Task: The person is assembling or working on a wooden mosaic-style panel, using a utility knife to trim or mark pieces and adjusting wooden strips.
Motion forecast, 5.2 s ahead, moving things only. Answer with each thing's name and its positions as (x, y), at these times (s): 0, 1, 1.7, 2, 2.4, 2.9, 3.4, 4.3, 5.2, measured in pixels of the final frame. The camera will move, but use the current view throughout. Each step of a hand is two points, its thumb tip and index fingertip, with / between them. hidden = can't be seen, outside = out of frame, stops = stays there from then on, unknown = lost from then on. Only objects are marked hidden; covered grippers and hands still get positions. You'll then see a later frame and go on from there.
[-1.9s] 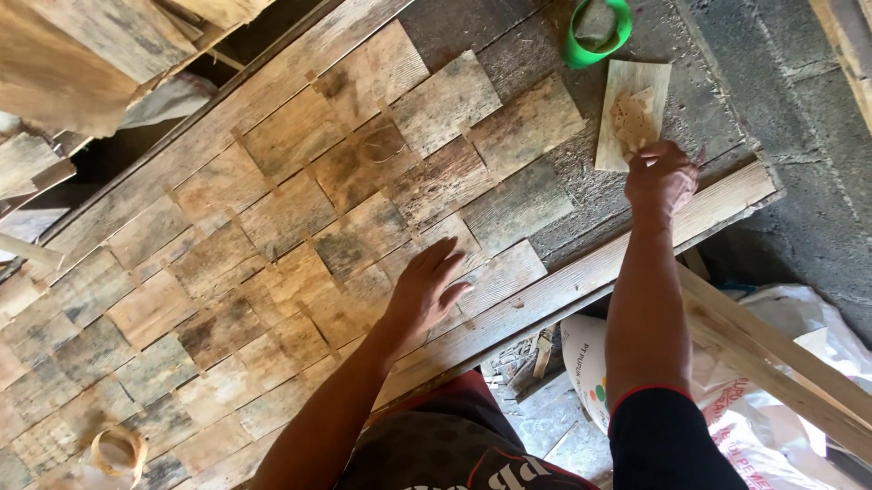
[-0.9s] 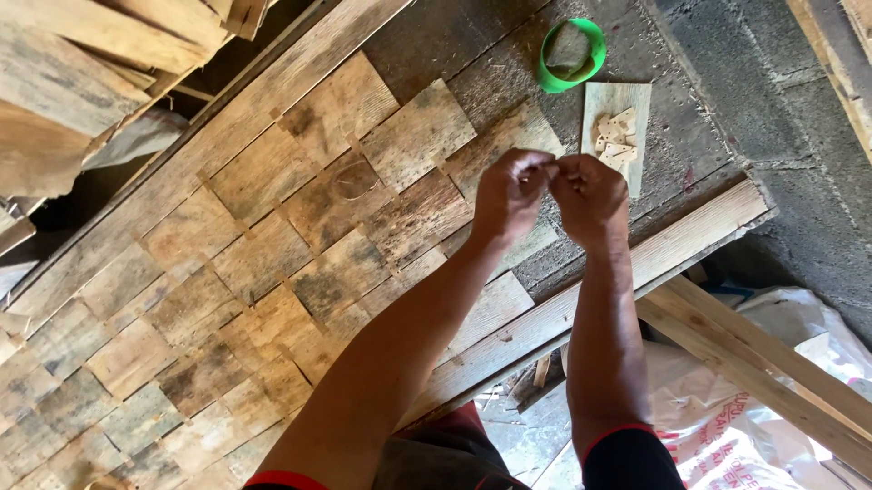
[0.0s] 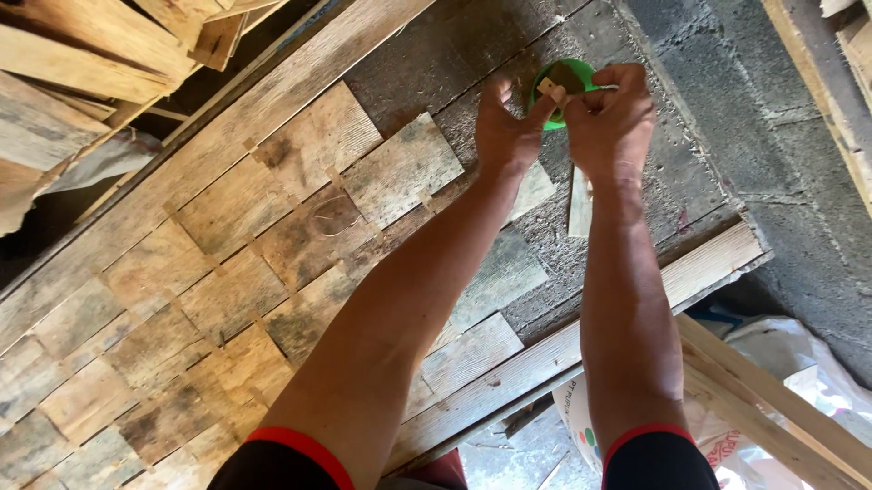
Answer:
small strip of brown paper tape: (552, 91) (566, 92) (515, 91) (418, 207) (331, 377) outside outside outside outside
left hand: (558, 90)/(509, 78) (548, 88)/(533, 56) (498, 96)/(476, 83) (414, 211)/(400, 200) (332, 381)/(320, 368) outside outside outside outside
right hand: (583, 95)/(602, 78) (596, 89)/(613, 63) (562, 71)/(577, 63) (557, 122)/(583, 112) (348, 384)/(346, 369) outside outside outside outside

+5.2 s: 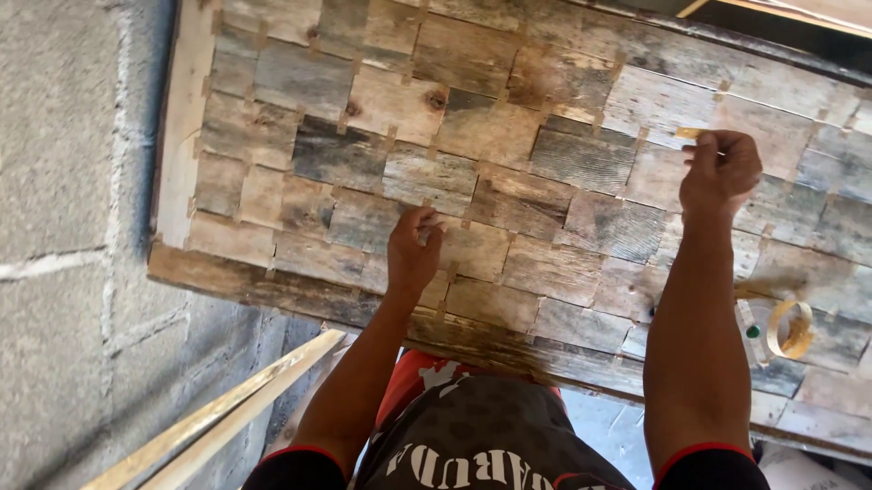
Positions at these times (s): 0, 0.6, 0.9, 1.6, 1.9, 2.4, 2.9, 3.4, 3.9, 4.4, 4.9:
small strip of brown paper tape: (689, 132) (796, 198) (672, 197) (467, 147) (433, 111) (431, 107) (429, 105) (431, 105) (435, 105) stops
left hand: (442, 225)/(432, 210) (436, 251)/(436, 241) (442, 279)/(441, 271) (440, 192)/(422, 153) (448, 174)/(429, 132) (450, 174)/(437, 132) (454, 167)/(436, 122) (453, 168)/(435, 125) (446, 159)/(413, 107) (395, 192)/(371, 157) (375, 297)/(335, 274)
right hand: (708, 137)/(706, 138) (813, 211)/(809, 213) (689, 200)/(687, 203) (482, 136)/(487, 138) (447, 100)/(453, 102) (438, 100)/(444, 100) (436, 98)/(447, 90) (438, 87)/(457, 79) (432, 104)/(444, 74) (460, 137)/(473, 106) (646, 333)/(688, 323)

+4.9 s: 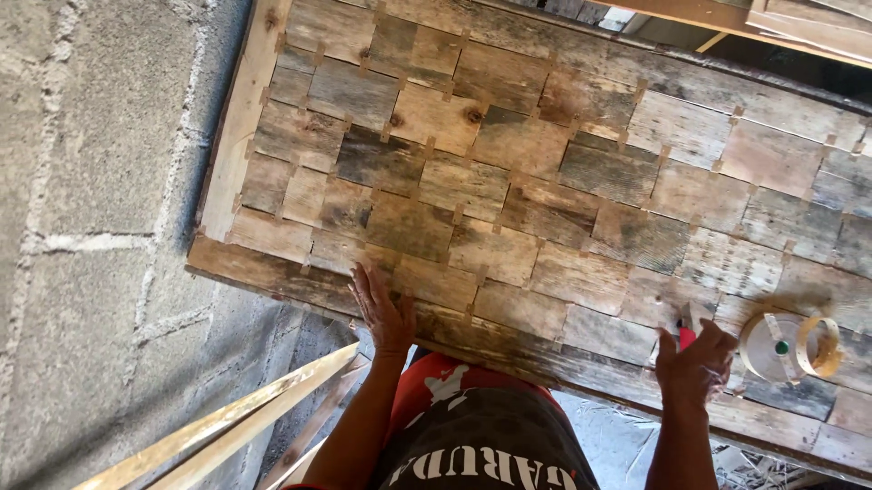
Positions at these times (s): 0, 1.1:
red utility knife: (687, 333) (619, 234)
left hand: (409, 288)/(371, 264) (440, 232)/(410, 204)
right hand: (660, 331)/(699, 321) (617, 227)/(625, 226)

